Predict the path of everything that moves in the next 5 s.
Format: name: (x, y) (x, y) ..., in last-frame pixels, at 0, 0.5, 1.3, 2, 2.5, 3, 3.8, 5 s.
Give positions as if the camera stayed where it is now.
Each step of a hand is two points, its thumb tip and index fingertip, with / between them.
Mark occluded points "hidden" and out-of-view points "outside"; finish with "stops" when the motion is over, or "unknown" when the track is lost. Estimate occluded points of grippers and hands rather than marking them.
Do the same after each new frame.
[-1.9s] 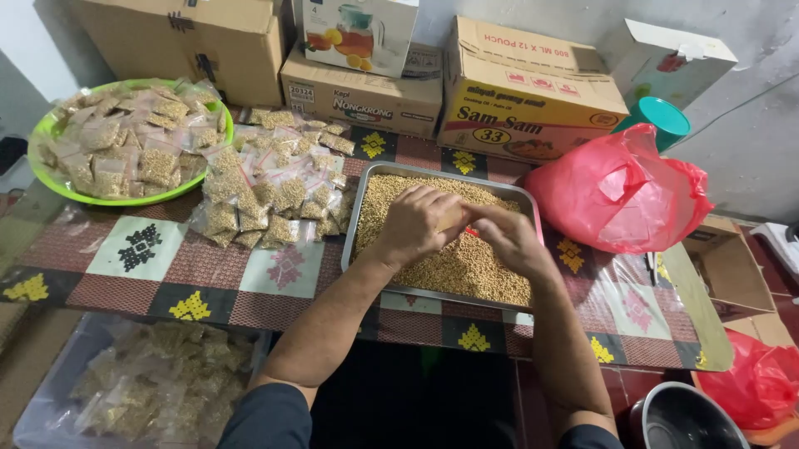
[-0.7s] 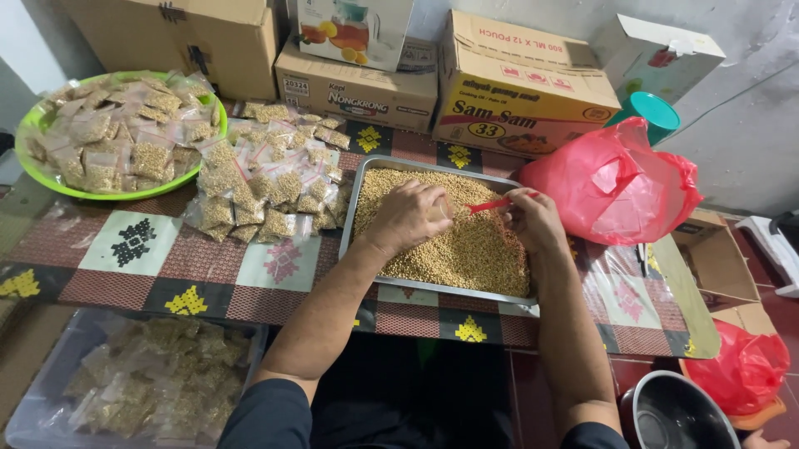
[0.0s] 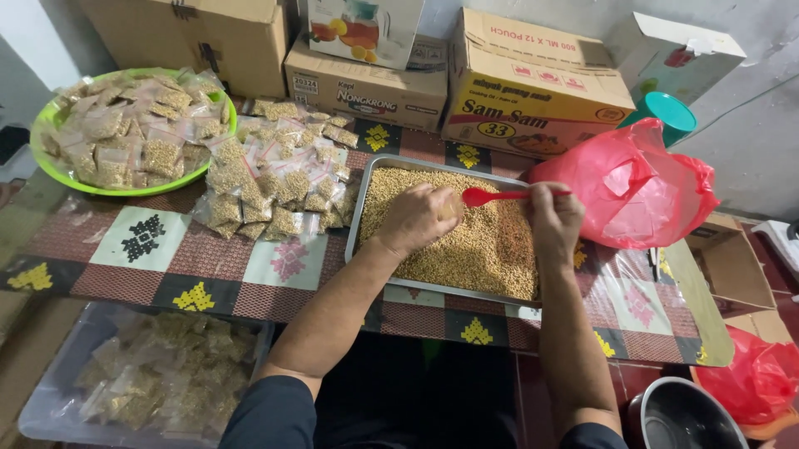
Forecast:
red plastic spoon: (509, 196) (504, 206) (519, 194) (487, 237) stops
small clear zip bag: (449, 207) (449, 203) (448, 197) (460, 214) (468, 221) (474, 224) (471, 230) (470, 230)
left hand: (456, 222)/(451, 201) (459, 217)/(453, 195) (458, 209)/(452, 191) (474, 228)/(475, 203) (470, 217)/(472, 215) (471, 216)/(473, 213) (473, 222)/(475, 219) (478, 223)/(479, 223)
right hand: (538, 186)/(527, 191) (520, 193)/(515, 197) (546, 185)/(537, 186) (505, 206)/(499, 196) (483, 213)/(478, 206) (478, 212)/(476, 207) (474, 218)/(473, 211) (472, 214)/(472, 211)

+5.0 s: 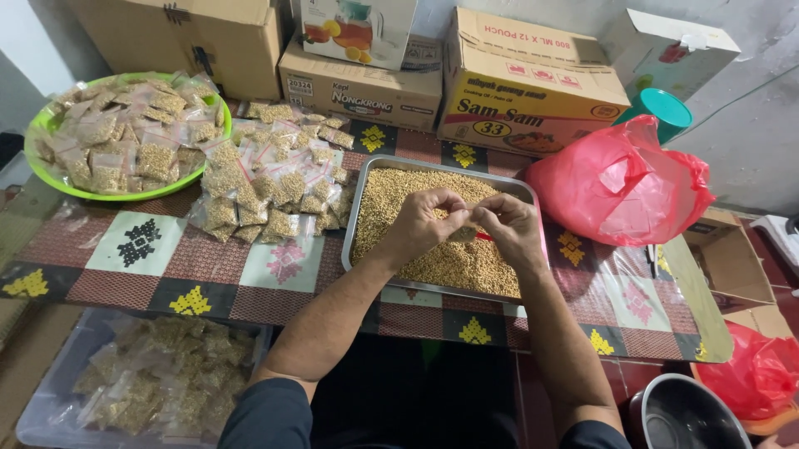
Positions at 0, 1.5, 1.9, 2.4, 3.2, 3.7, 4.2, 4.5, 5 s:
small clear zip bag: (464, 227) (464, 215) (338, 164) (321, 159) hidden hidden hidden hidden hidden
small clear zip bag: hidden hidden hidden (674, 182) (464, 197) (461, 212) (454, 207) (459, 212) (439, 188)
left hand: (472, 220)/(474, 220) (464, 209)/(470, 213) (327, 149)/(335, 163) (321, 142)/(315, 131) (470, 201)/(466, 206) (461, 211)/(461, 221) (465, 220)/(463, 191) (467, 227)/(464, 196) (449, 199)/(448, 181)
right hand: (467, 212)/(467, 209) (478, 207)/(480, 205) (672, 190)/(662, 176) (676, 186)/(664, 188) (468, 209)/(464, 211) (476, 217)/(469, 210) (465, 220)/(460, 211) (465, 221)/(461, 217) (510, 248)/(508, 225)

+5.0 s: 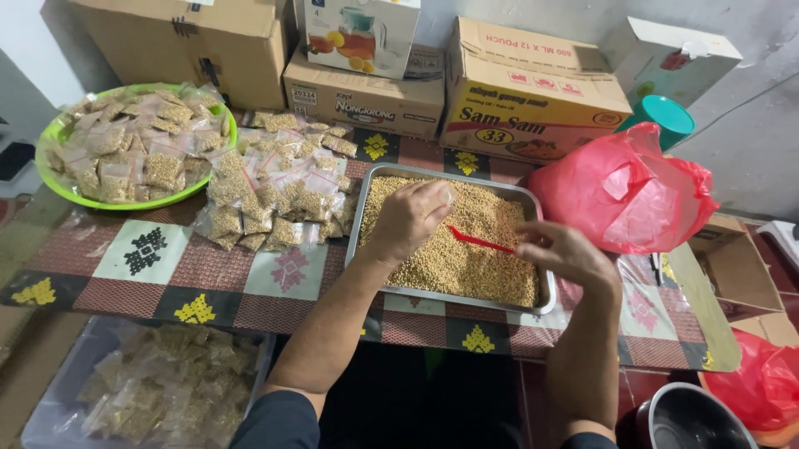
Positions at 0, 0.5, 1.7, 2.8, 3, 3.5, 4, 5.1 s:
red plastic spoon: (483, 242) (489, 221) (504, 210) (504, 208) (494, 214) (474, 238) stops
small clear zip bag: (443, 197) (442, 198) (451, 217) (451, 219) (444, 218) (441, 204) (456, 220) (467, 229)
left hand: (453, 208)/(452, 190) (453, 213)/(451, 192) (453, 236)/(449, 221) (454, 233)/(444, 220) (451, 227)/(443, 216) (457, 210)/(452, 197) (473, 227)/(461, 213) (469, 226)/(471, 226)
right hand: (514, 257)/(512, 234) (490, 216)/(482, 213) (517, 197)/(510, 200) (528, 196)/(520, 198) (509, 208)/(502, 209) (477, 249)/(468, 237) (466, 219)/(467, 217) (467, 223)/(467, 222)

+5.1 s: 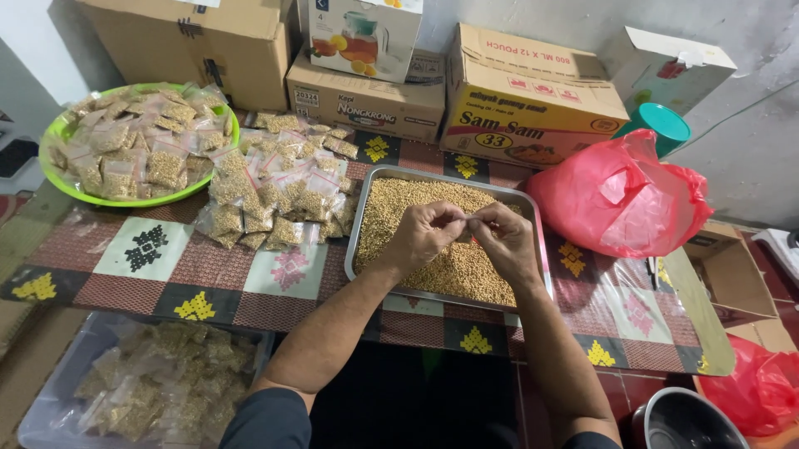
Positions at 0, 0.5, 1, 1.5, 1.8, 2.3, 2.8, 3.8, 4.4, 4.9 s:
small clear zip bag: (466, 228) (466, 232) (469, 234) (468, 234) (469, 233) (468, 232) (467, 228) (315, 160) hidden hidden
left hand: (467, 225)/(470, 225) (467, 231)/(472, 229) (469, 229)/(473, 229) (469, 231)/(474, 229) (470, 233)/(475, 231) (467, 231)/(470, 230) (466, 226)/(469, 227) (317, 152)/(311, 152) (386, 151)/(386, 148) (448, 189)/(449, 189)
right hand: (466, 222)/(465, 221) (467, 225)/(466, 227) (468, 224)/(466, 224) (467, 227)/(469, 229) (468, 225)/(468, 227) (465, 226)/(463, 225) (474, 223)/(474, 222) (627, 206)/(627, 194) (645, 201)/(630, 201) (671, 185)/(663, 188)

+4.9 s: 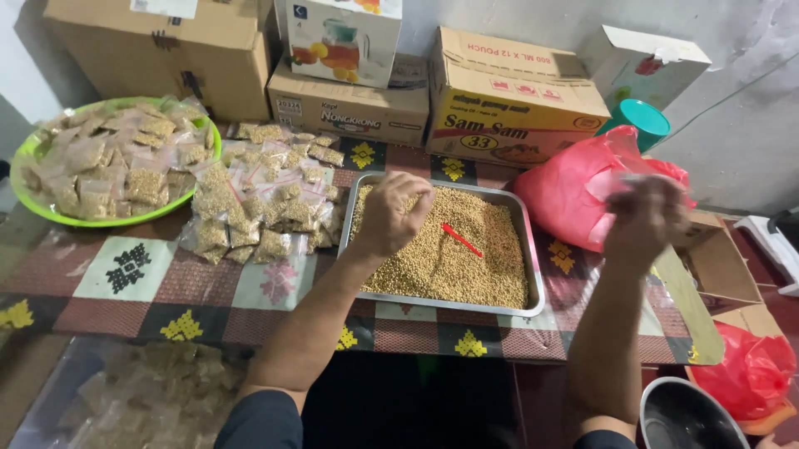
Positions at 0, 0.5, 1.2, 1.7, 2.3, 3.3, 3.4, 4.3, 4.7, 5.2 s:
red plastic spoon: (462, 239) (462, 239) (462, 239) hidden hidden (486, 218) (484, 223) (489, 212) (485, 215) (475, 231)
small clear zip bag: (630, 182) (466, 222) (463, 221) (458, 224) (452, 231) (432, 209) (432, 213) (434, 223) (430, 222) (432, 213)
left hand: (433, 195)/(434, 194) (456, 223)/(456, 232) (454, 216)/(454, 227) (457, 220)/(458, 231) (460, 247)/(459, 225) (437, 212)/(436, 205) (438, 214)/(436, 205) (440, 234)/(435, 224) (437, 231)/(428, 224) (442, 218)/(443, 209)
right hand: (652, 181)/(644, 184) (479, 211)/(475, 215) (476, 223)/(470, 221) (455, 236)/(453, 233) (460, 238)/(456, 236) (495, 210)/(488, 210) (494, 212)/(489, 217) (508, 201)/(504, 201) (501, 207)/(497, 204) (484, 214)/(481, 222)

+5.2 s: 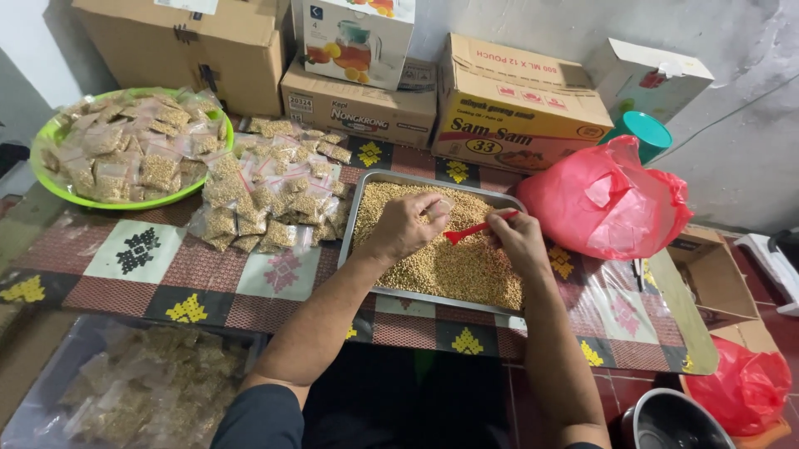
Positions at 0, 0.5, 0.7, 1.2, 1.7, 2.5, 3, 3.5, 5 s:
small clear zip bag: (437, 211) (436, 211) (438, 211) (454, 226) (461, 225) (460, 234) (432, 208) hidden hidden
left hand: (446, 216)/(448, 207) (447, 216)/(444, 208) (450, 217)/(448, 209) (463, 241)/(467, 224) (467, 229)/(467, 231) (463, 237)/(466, 238) (439, 204)/(443, 206) (347, 160)/(351, 164) (464, 234)/(462, 210)
right hand: (488, 215)/(484, 223) (513, 203)/(510, 198) (511, 204)/(523, 187) (468, 230)/(464, 227) (469, 228)/(470, 223) (462, 232)/(464, 233) (512, 215)/(509, 214) (609, 217)/(605, 213) (473, 222)/(464, 213)

